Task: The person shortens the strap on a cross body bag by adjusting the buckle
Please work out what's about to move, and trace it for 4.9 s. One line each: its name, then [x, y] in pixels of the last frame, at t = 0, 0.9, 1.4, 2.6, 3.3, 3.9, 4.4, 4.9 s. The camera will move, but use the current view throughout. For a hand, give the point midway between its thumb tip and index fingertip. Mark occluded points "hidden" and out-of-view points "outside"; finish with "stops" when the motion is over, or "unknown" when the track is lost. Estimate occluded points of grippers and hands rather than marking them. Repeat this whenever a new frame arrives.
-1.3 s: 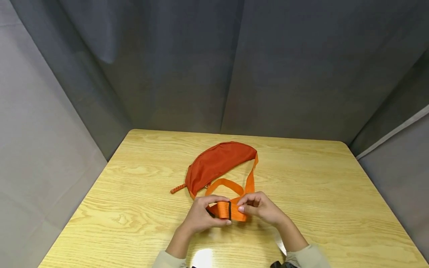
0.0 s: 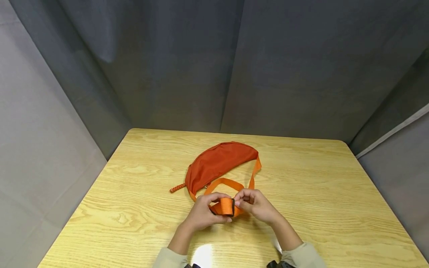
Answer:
left hand: [237, 207] [234, 201] [228, 198] [227, 197] [225, 194] [221, 194] [238, 203] [234, 202]

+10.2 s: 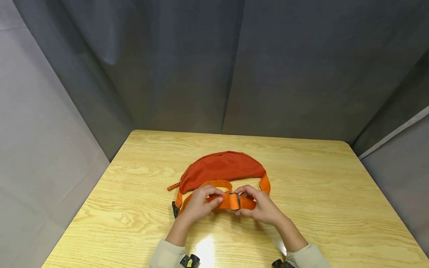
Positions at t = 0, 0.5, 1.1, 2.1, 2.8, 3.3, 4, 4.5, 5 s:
left hand: [230, 196] [231, 197] [221, 196] [237, 199] stops
right hand: [241, 201] [239, 203] [243, 201] [244, 198] [246, 198] [249, 197] [245, 198] [248, 200] [242, 200]

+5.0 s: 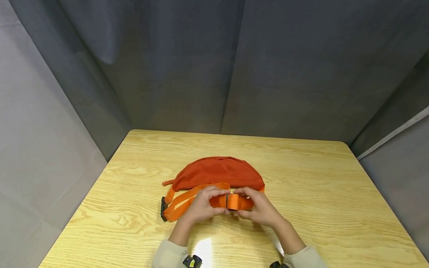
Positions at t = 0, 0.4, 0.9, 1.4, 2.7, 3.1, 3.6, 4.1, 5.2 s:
left hand: [235, 200] [233, 198] [225, 197] [230, 196] [237, 203] stops
right hand: [240, 201] [240, 203] [241, 202] [241, 201] [240, 203] [252, 201] [244, 199] [250, 201] [246, 202]

